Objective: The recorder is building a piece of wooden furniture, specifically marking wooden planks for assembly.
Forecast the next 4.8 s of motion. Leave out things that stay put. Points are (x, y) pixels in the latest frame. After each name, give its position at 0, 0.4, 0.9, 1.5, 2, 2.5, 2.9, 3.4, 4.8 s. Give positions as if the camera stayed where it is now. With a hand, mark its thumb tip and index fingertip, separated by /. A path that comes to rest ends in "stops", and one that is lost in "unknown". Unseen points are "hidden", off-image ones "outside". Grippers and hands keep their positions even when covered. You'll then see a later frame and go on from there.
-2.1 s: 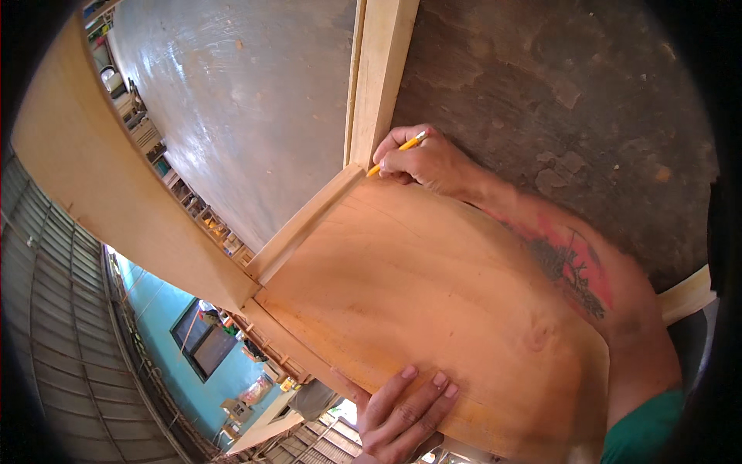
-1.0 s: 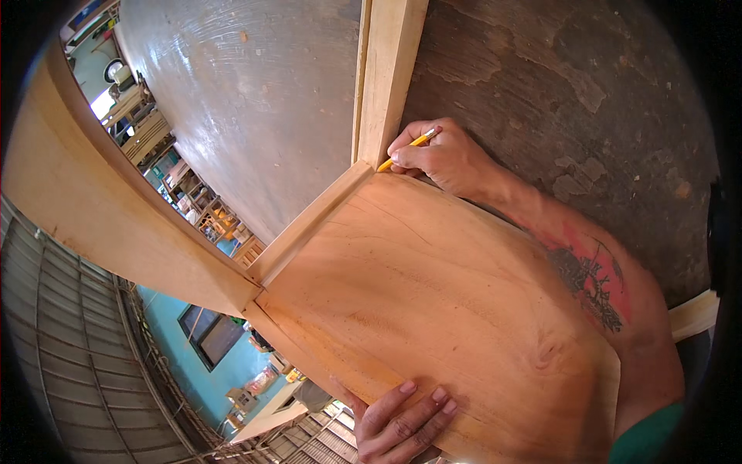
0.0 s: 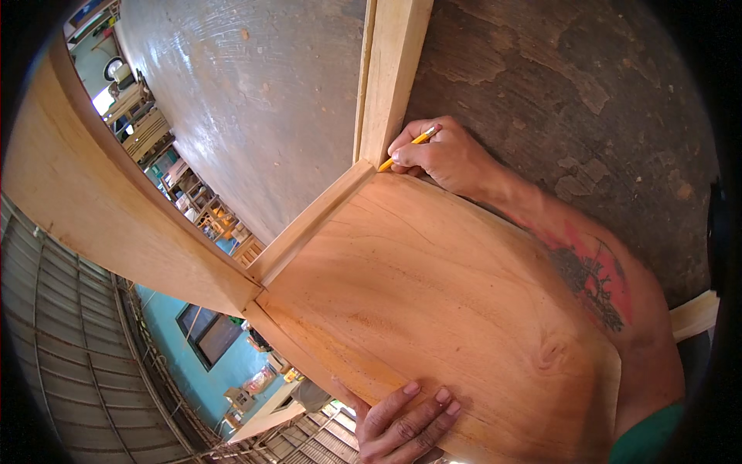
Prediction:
rectangular wooden board: (441, 304) (440, 306) (441, 309) (509, 321) (518, 287) hidden hidden (529, 439) (484, 374)
yellow pencil: (409, 147) (412, 148) (410, 148) (526, 173) (660, 263) hidden hidden (576, 463) hidden
left hand: (451, 414)/(452, 399) (449, 417)/(451, 402) (448, 418)/(452, 405) (488, 366)/(503, 351) (511, 340)/(459, 335) (472, 414)/(461, 412) outside (521, 447)/(533, 424) (459, 394)/(469, 381)
right hand: (400, 153)/(395, 160) (400, 154)/(396, 159) (400, 153)/(398, 160) (486, 179)/(503, 189) (632, 299)/(645, 270) unknown

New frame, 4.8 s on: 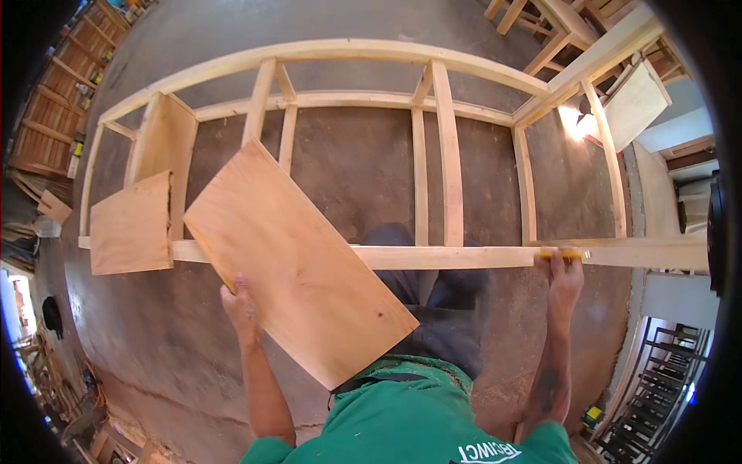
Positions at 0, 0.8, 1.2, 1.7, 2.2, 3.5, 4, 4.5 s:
rectangular wooden board: (290, 261) (256, 283) (261, 278) (282, 269) (296, 261) (341, 265) (373, 249) (384, 241)
yellow pencil: (562, 254) (435, 243) (434, 241) (459, 228) (488, 291) (513, 295) (491, 343) (494, 331)
left hand: (239, 273)/(241, 277) (218, 282)/(210, 285) (220, 278)/(214, 281) (227, 272)/(224, 274) (233, 254)/(232, 252) (302, 300)/(300, 294) (351, 291)/(346, 280) (360, 278)/(355, 271)
right hand: (553, 251)/(552, 248) (432, 249)/(432, 245) (430, 247)/(430, 246) (462, 224)/(462, 219) (486, 288)/(487, 281) (511, 288)/(510, 286) (485, 339)/(490, 335) (490, 328)/(491, 324)

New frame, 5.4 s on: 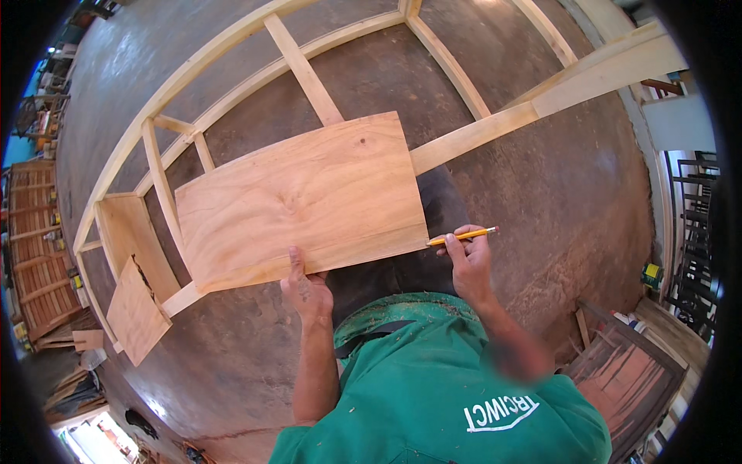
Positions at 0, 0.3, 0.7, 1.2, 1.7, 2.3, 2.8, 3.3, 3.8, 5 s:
rectangular wooden board: (301, 203) (300, 203) (299, 204) (300, 204) (300, 204) (302, 202) (285, 245) (211, 244) (298, 234) (304, 236)
yellow pencil: (461, 235) (460, 236) (459, 234) (459, 226) (460, 226) (470, 234) (475, 228) (472, 220) (510, 236) (469, 248)
left hand: (291, 249)/(294, 243) (291, 249)/(294, 244) (290, 250)/(294, 244) (290, 249)/(293, 243) (289, 250)/(293, 244) (291, 252)/(289, 243) (267, 287)/(257, 273) (148, 291)/(153, 280) (286, 189)/(269, 191) (292, 169)/(284, 178)
right hand: (450, 233)/(454, 229) (448, 233)/(452, 228) (448, 234)/(453, 229) (447, 230)/(452, 226) (447, 227)/(452, 222) (457, 235)/(462, 229) (466, 228)/(470, 223) (461, 222)/(466, 216) (501, 229)/(505, 224) (458, 248)/(462, 242)

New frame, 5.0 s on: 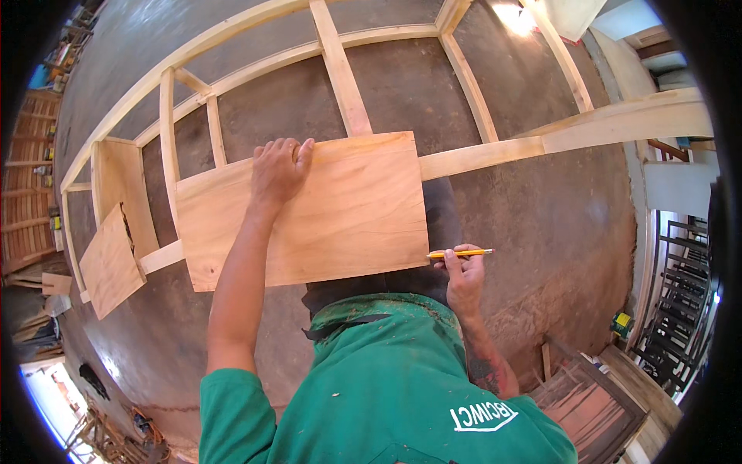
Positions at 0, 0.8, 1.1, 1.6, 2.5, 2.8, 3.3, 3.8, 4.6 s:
rectangular wooden board: (304, 212) (305, 211) (304, 212) (308, 211) (310, 207) (292, 160) (326, 244) (344, 278) (352, 280)
yellow pencil: (460, 253) (457, 257) (455, 252) (468, 265) (462, 269) (472, 266) (516, 242) (520, 278) (499, 279)
left hand: (308, 145)/(297, 152) (308, 145)/(296, 151) (306, 144)/(294, 155) (308, 144)/(295, 155) (315, 144)/(288, 155) (280, 115)/(236, 134) (339, 264)/(291, 262) (356, 337)/(388, 304) (359, 341)/(393, 310)
right hand: (450, 251)/(455, 247) (449, 256)/(453, 253) (448, 253)/(453, 250) (458, 262)/(462, 259) (452, 269)/(456, 265) (462, 265)/(467, 261) (508, 239)/(508, 236) (513, 276)/(516, 270) (490, 280)/(493, 277)

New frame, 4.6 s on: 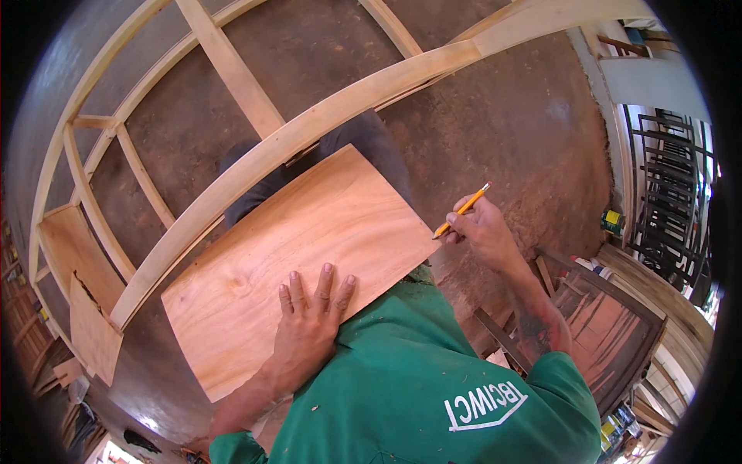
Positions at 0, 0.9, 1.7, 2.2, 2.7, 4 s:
rectangular wooden board: (296, 261) (294, 262) (296, 261) (221, 221) (82, 210) (182, 151)
yellow pencil: (461, 211) (458, 211) (471, 232) (472, 225) (473, 211) (359, 178)
left hand: (327, 322)/(349, 279) (326, 327)/(348, 279) (322, 322)/(346, 275) (211, 360)/(176, 278) unknown
right hand: (451, 215)/(455, 210) (448, 215)/(452, 209) (460, 235)/(464, 229) (460, 231)/(463, 223) (464, 216)/(466, 209) (338, 180)/(346, 171)

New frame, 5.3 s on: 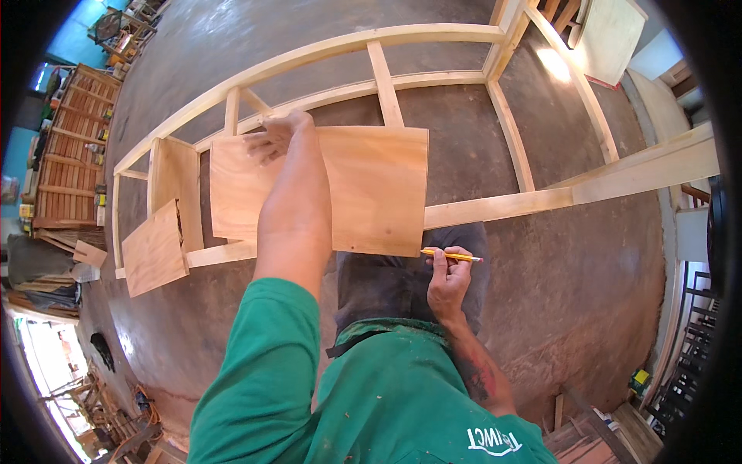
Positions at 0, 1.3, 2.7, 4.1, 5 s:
rectangular wooden board: hidden (346, 210) (344, 211) (342, 204) (329, 239)
yellow pencil: (452, 255) (454, 288) (454, 284) (522, 337) (468, 363)
right hand: (443, 253)/(448, 250) (444, 283)/(450, 282) (445, 281)/(452, 280) (525, 335)/(521, 331) (482, 345)/(466, 356)

